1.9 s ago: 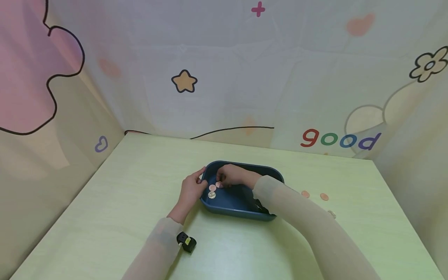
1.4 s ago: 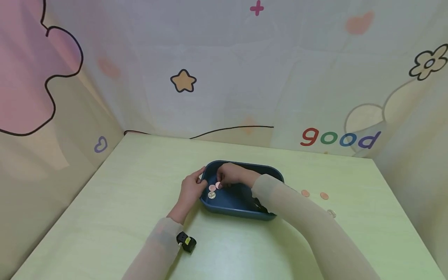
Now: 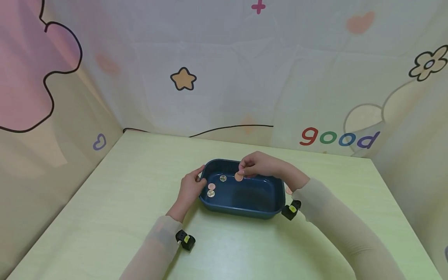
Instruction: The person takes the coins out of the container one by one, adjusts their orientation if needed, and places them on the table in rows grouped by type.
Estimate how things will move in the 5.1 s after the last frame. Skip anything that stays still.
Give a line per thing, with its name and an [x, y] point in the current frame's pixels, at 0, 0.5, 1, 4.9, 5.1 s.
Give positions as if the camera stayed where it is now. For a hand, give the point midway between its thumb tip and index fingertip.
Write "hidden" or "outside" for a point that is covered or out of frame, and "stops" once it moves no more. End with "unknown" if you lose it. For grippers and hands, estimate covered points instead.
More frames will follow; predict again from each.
copper coin: [239, 177] [266, 178] [303, 181] [340, 197] [340, 197]
right hand: [242, 172] [267, 174] [302, 177] unknown

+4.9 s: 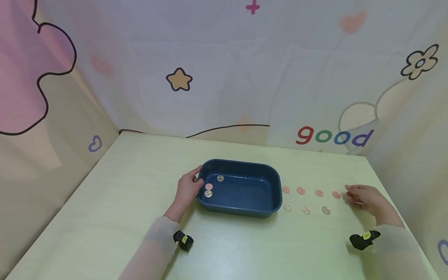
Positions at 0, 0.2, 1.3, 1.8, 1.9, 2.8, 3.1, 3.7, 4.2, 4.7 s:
gold coin: [220, 178] [220, 178] [220, 178] [220, 178] [220, 178] [220, 178] [220, 182] [220, 184] [222, 174] [245, 174]

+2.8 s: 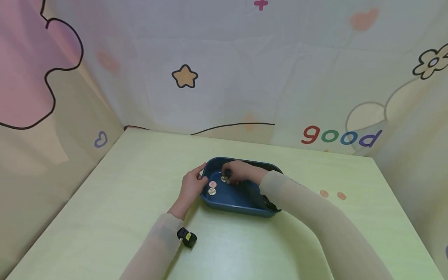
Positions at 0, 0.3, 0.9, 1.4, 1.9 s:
gold coin: [225, 178] [225, 180] [224, 183] [227, 172] [250, 173]
right hand: [228, 177] [228, 178] [228, 177] [231, 168] [252, 169]

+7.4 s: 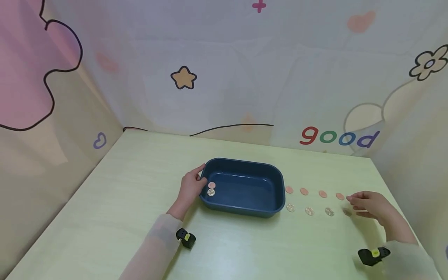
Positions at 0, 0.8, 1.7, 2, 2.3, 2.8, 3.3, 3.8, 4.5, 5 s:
copper coin: [211, 185] [211, 185] [211, 185] [211, 185] [211, 185] [212, 185] [215, 185] [219, 177] [249, 172] [280, 180]

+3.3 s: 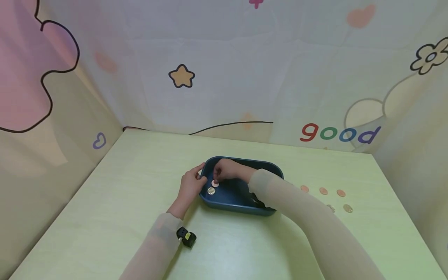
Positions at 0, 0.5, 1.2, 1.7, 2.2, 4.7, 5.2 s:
copper coin: [215, 184] [219, 176] [249, 170] [279, 178] [314, 178] hidden hidden
right hand: [219, 178] [223, 171] [251, 168] [280, 174] [311, 175] unknown

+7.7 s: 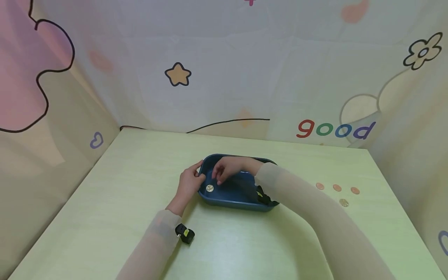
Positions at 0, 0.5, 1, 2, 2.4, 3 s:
gold coin: [209, 188] [209, 188] [210, 187] [221, 168] [257, 152] hidden
right hand: [219, 178] [214, 183] [214, 183] [225, 164] [258, 151] unknown

